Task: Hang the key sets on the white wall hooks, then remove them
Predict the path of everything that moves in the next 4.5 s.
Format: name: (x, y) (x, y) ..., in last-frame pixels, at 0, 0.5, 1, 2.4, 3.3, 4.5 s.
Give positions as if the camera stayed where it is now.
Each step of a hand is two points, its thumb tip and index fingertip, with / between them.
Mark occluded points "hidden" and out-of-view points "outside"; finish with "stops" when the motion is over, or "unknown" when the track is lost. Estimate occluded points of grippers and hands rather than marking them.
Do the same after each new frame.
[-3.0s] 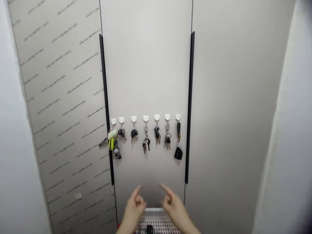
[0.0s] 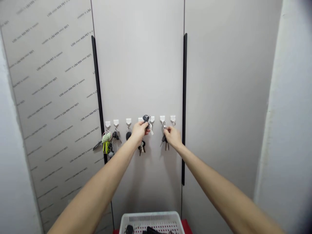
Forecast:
black keys on long metal clip: (141, 146) (141, 146) (141, 146) (149, 177) hidden hidden
black keys on silver carabiner: (165, 137) (155, 217) hidden hidden hidden hidden
ring of black and silver keys: (148, 123) outside hidden hidden hidden hidden
ring of round black-headed keys: (128, 135) (128, 135) (128, 135) (124, 128) (126, 122) outside
left hand: (149, 125)/(150, 126) outside outside (118, 122)/(116, 124) (123, 112)/(122, 115) (120, 230)/(125, 223)
right hand: (165, 129)/(164, 132) (158, 217)/(156, 221) (143, 173)/(143, 175) (145, 166)/(147, 172) unknown

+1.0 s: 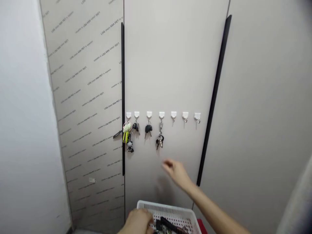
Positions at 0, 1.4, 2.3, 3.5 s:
black keys on long metal clip: (160, 137) (172, 172) hidden hidden
ring of round black-headed keys: (149, 130) (147, 121) (148, 115) (138, 219)
left hand: (151, 227)/(154, 225) (141, 114)/(140, 115) (147, 104)/(145, 107) (140, 214)/(144, 209)
right hand: (164, 167)/(162, 169) (168, 160)/(169, 166) unknown

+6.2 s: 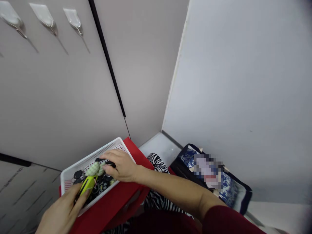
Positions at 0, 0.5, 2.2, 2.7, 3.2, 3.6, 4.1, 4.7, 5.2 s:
key set with neon green fob, bow and black strap: (91, 180) (92, 177) (93, 186) (93, 186) (93, 186) (93, 186) (93, 186) (98, 186) (85, 181)
left hand: (87, 192)/(89, 190) (91, 180)/(89, 168) (48, 200)/(69, 190) unknown
right hand: (104, 169)/(99, 158) (96, 177)/(93, 172) (123, 147)/(123, 151) unknown

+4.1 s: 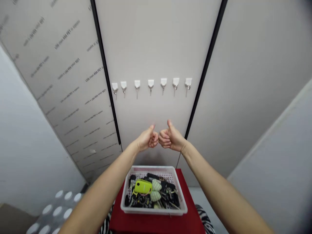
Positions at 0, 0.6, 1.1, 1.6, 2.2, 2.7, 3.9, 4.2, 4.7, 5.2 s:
key set with neon green fob, bow and black strap: (147, 189) (150, 191) (147, 179) (159, 165) (160, 180) (159, 177) (179, 152) (189, 125) (193, 116) (186, 120)
left hand: (154, 126)/(155, 143) (148, 186)/(148, 183) (144, 182)/(146, 177) (152, 186)/(154, 174) (156, 168)/(157, 163) (154, 157)/(155, 153) (175, 121)/(174, 117) (185, 95)/(183, 96) (192, 85)/(188, 87) (186, 107)/(183, 107)
right hand: (167, 123)/(168, 140) (155, 184)/(154, 186) (148, 186)/(145, 173) (161, 162)/(159, 165) (164, 180)/(159, 172) (162, 164)/(161, 165) (180, 123)/(176, 121) (193, 99)/(190, 101) (197, 91)/(194, 93) unknown

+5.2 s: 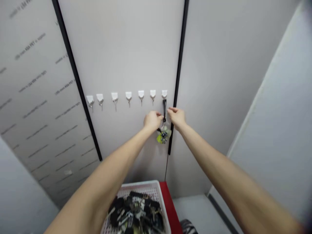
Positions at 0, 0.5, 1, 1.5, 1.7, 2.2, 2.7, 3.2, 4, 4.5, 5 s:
black keys on long metal clip: hidden hidden hidden hidden hidden hidden hidden (136, 196) (141, 179) (152, 125) (153, 116)
left hand: (162, 117)/(161, 116) (128, 204)/(133, 199) (124, 204)/(129, 203) (116, 190)/(120, 192) (115, 187)/(119, 190) (130, 212)/(132, 208) (126, 200)/(128, 202) (128, 194)/(130, 196) (139, 180)/(142, 178) (149, 124)/(151, 125) (151, 111)/(151, 112)

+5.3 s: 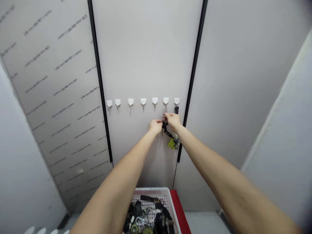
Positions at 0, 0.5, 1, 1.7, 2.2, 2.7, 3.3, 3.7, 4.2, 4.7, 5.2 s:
black car key fob with leather strap: (159, 205) (159, 205) (159, 205) (159, 205) (159, 205) (159, 205) (150, 204) (154, 204) (151, 179) (153, 126) (155, 124)
left hand: (162, 123)/(163, 122) (146, 198)/(150, 196) (145, 223)/(146, 223) (144, 216)/(147, 213) (142, 211)/(146, 212) (142, 202)/(146, 198) (146, 198)/(149, 195) (152, 183)/(151, 181) (156, 163)/(155, 159) (154, 122)/(155, 115) (153, 120)/(158, 114)
right hand: (164, 113)/(164, 116) (157, 192)/(154, 191) (156, 225)/(154, 219) (160, 211)/(155, 207) (163, 207)/(160, 204) (161, 214)/(157, 205) (154, 205)/(151, 201) (154, 193)/(150, 190) (157, 168)/(155, 169) (155, 116)/(155, 118) (156, 113)/(155, 115)

